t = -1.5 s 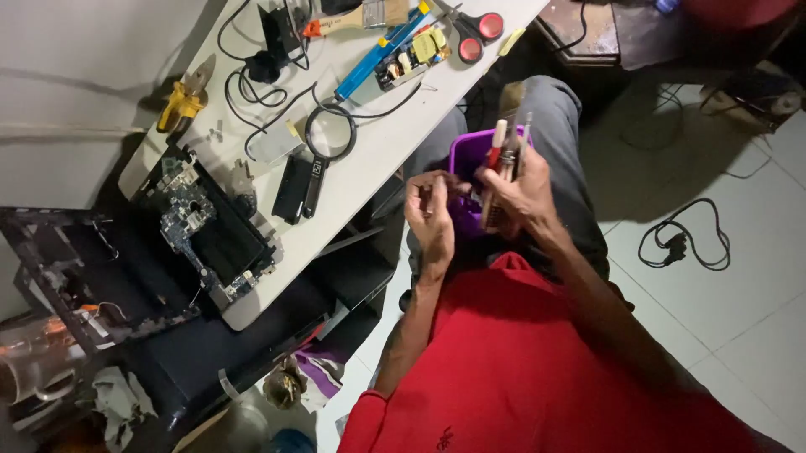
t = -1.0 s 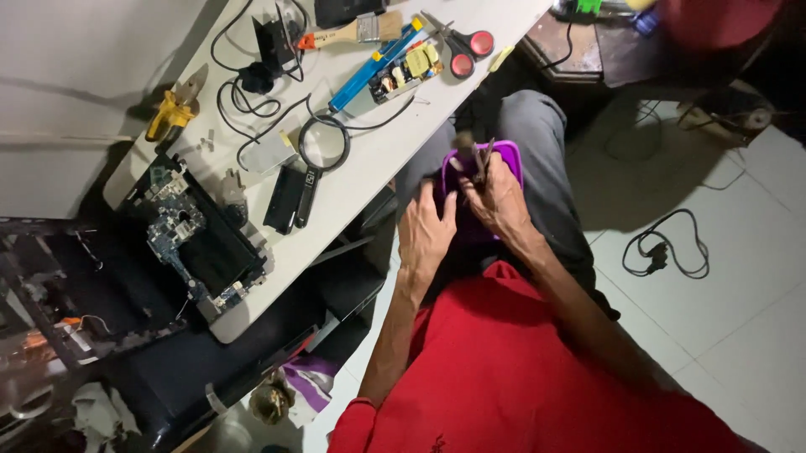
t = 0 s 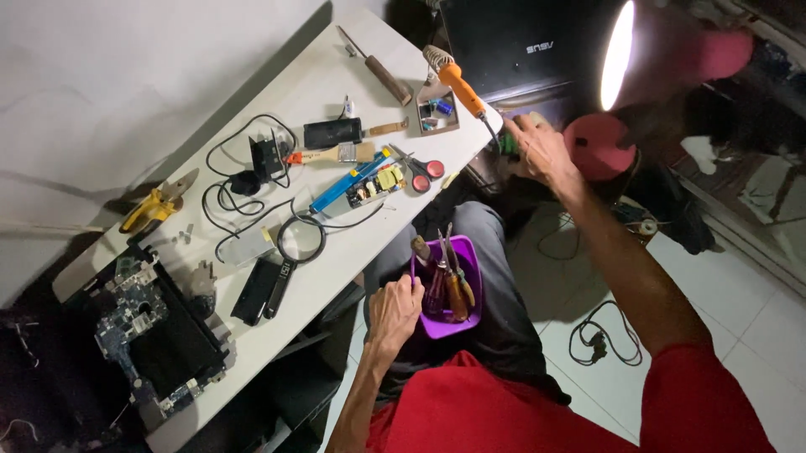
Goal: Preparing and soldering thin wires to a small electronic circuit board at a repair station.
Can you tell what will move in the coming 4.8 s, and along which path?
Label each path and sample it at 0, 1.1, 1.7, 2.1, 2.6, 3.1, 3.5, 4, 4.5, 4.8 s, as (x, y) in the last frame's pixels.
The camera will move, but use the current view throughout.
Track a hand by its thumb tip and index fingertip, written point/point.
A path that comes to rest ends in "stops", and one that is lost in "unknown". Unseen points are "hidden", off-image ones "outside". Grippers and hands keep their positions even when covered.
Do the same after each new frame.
purple plastic basket: (447, 287) (447, 257) (444, 259) (438, 263) (329, 146) (305, 65) (300, 58) (301, 63) stops
bunch of hand tools: (443, 274) (429, 247) (414, 238) (406, 237) (319, 138) (299, 49) (296, 34) (295, 35) (308, 44) (308, 44)
roll of masking tape: hidden (456, 243) (475, 240) (440, 270) (324, 137) (297, 47) (290, 35) (289, 40) (293, 63) (293, 63)
green-handled tool: (508, 142) (466, 259) (428, 268) (414, 284) (289, 154) (280, 65) (275, 51) (276, 56) hidden hidden
left hand: (418, 279)/(409, 300) (423, 267)/(417, 286) (424, 272)/(421, 288) (404, 282)/(404, 290) (285, 153)/(298, 178) (268, 74)/(275, 91) (268, 65)/(269, 76) (266, 65)/(271, 81) (245, 64)/(271, 69) (311, 128)/(305, 94)
right hand: (513, 167)/(501, 118) (457, 268)/(473, 241) (450, 273)/(428, 259) (439, 302)/(432, 258) (458, 312)/(460, 287) (448, 313)/(448, 300) (450, 310)/(446, 296) (449, 306)/(447, 294) (451, 307)/(447, 296) (448, 285)/(445, 272)

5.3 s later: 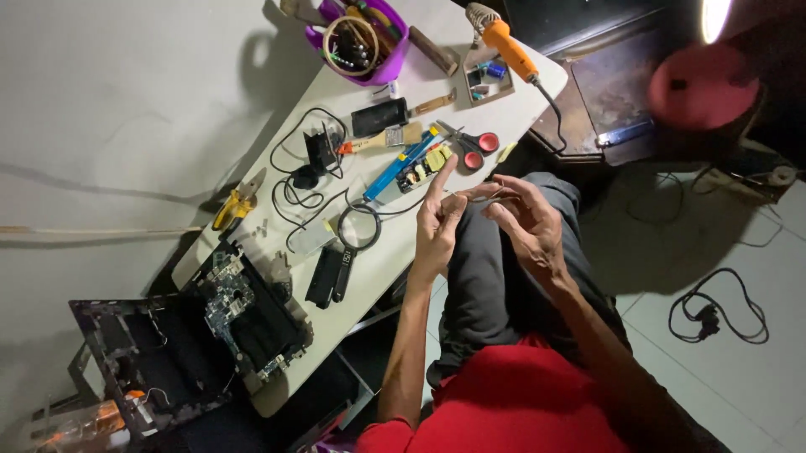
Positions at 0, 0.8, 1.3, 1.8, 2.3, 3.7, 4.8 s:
thin wire piece: (479, 195) (493, 238) (486, 263) (482, 269) (477, 266) (450, 309) (473, 294)
left hand: (464, 198)/(453, 153) (489, 233)/(492, 231) (481, 247)/(485, 248) (478, 252)/(481, 251) (471, 250)/(480, 251) (428, 279)/(432, 273) (474, 275)/(468, 287)
right hand: (493, 206)/(495, 177) (500, 243)/(504, 238) (489, 271)/(492, 279) (488, 278)/(491, 295) (486, 280)/(488, 298) (483, 326)/(456, 320) (476, 304)/(480, 299)

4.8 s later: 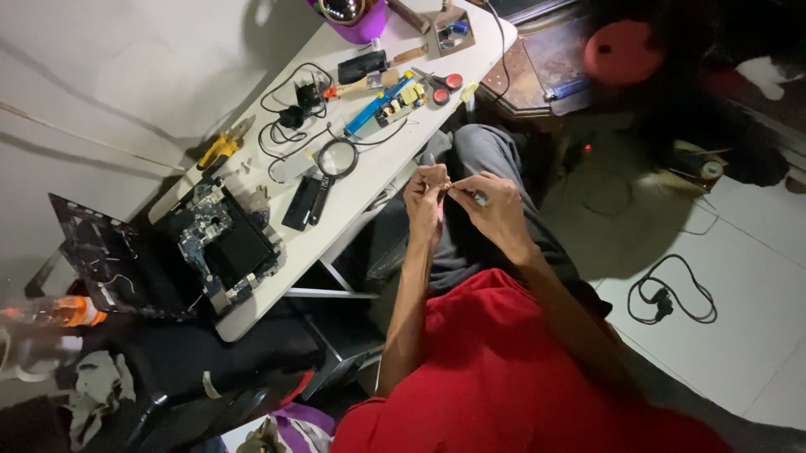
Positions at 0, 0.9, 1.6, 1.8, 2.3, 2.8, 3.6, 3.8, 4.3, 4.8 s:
thin wire piece: (447, 186) (438, 156) (370, 115) (379, 137) (393, 141) (393, 140) (396, 148) (400, 145) (407, 144) (432, 117)
black adapter cable: (387, 137) (387, 137) (387, 137) (387, 137) (387, 137) (387, 137) (387, 137) (387, 137) (387, 137) (369, 146)
left hand: (447, 171)/(442, 179) (372, 133)/(377, 130) (375, 137)/(380, 139) (386, 142)/(387, 144) (387, 136)/(391, 146) (392, 144)/(393, 148) (390, 146)/(392, 143) (378, 140)/(385, 132) (378, 129)/(385, 134) (407, 127)/(408, 120)
right hand: (450, 195)/(453, 188) (443, 165)/(440, 155) (367, 110)/(365, 105) (383, 134)/(383, 134) (401, 130)/(401, 138) (397, 131)/(397, 142) (402, 152)/(404, 151) (406, 144)/(405, 147) (412, 149)/(410, 149) (437, 118)/(436, 114)

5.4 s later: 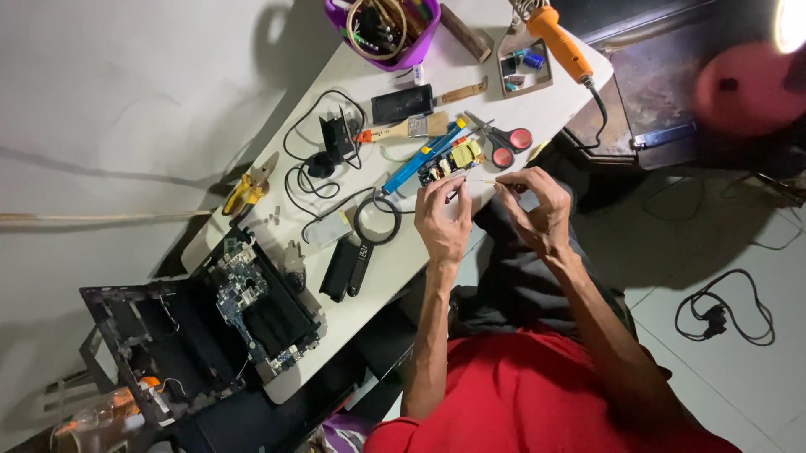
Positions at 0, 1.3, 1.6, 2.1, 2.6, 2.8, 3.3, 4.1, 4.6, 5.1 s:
thin wire piece: (486, 181) (474, 180) (471, 180) (473, 183) (480, 182) (480, 182) (469, 182) stops
right hand: (493, 184)/(496, 180) (480, 181)/(482, 178) (478, 181)/(476, 177) (475, 184)/(481, 163) (488, 192)/(502, 166) (496, 199)/(507, 179) (477, 186)/(477, 173) (477, 201)/(475, 195) (476, 190)/(476, 177) (472, 187)/(469, 179)

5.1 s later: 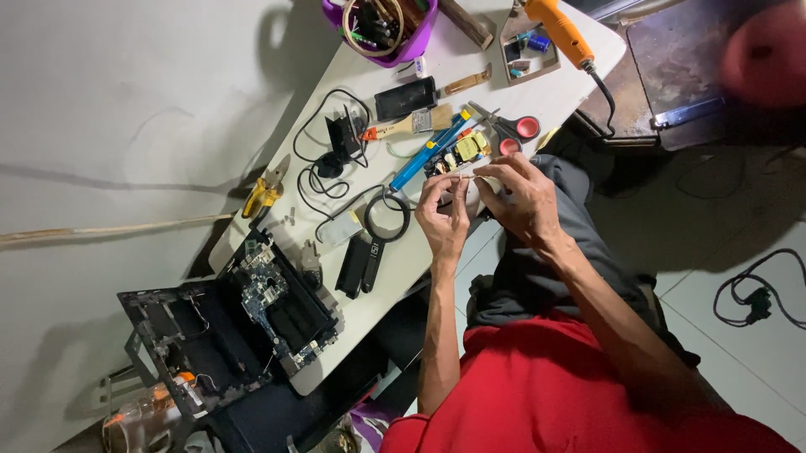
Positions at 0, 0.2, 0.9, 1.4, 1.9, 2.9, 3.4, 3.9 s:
left hand: (466, 178)/(465, 178) (466, 178)/(465, 178) (468, 177)/(467, 177) (459, 179)/(455, 171) (463, 183)/(463, 175) (472, 191)/(476, 191) (464, 187)/(470, 187) (475, 195)/(476, 190)
right hand: (478, 177)/(472, 169) (476, 174)/(473, 169) (476, 175)/(477, 175) (485, 175)/(484, 175) (490, 180)/(491, 178) (480, 194)/(472, 195) (484, 185)/(479, 183) (474, 187)/(471, 180)

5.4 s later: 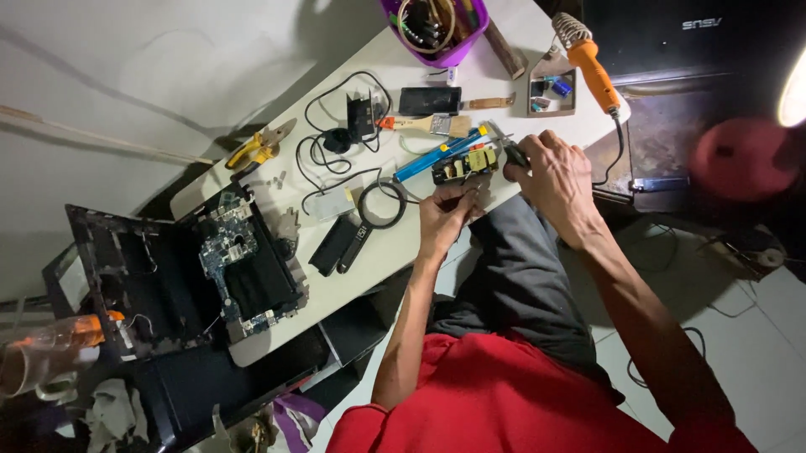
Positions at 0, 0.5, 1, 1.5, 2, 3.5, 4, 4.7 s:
red and black scissors: (514, 151) (513, 150) (509, 138) (510, 167) (511, 223) (491, 232) (485, 234) (477, 227)
left hand: (475, 195)/(477, 197) (472, 195)/(475, 197) (468, 195)/(474, 202) (459, 191)/(465, 196) (485, 197)/(484, 196) (471, 203)/(464, 197) (467, 203)/(461, 198) (469, 197)/(467, 191)
right hand: (511, 170)/(524, 154) (516, 168)/(526, 151) (523, 156)/(518, 133) (512, 185)/(516, 153) (511, 240)/(514, 217) (486, 245)/(488, 232) (479, 247)/(481, 239) (471, 236)/(472, 238)

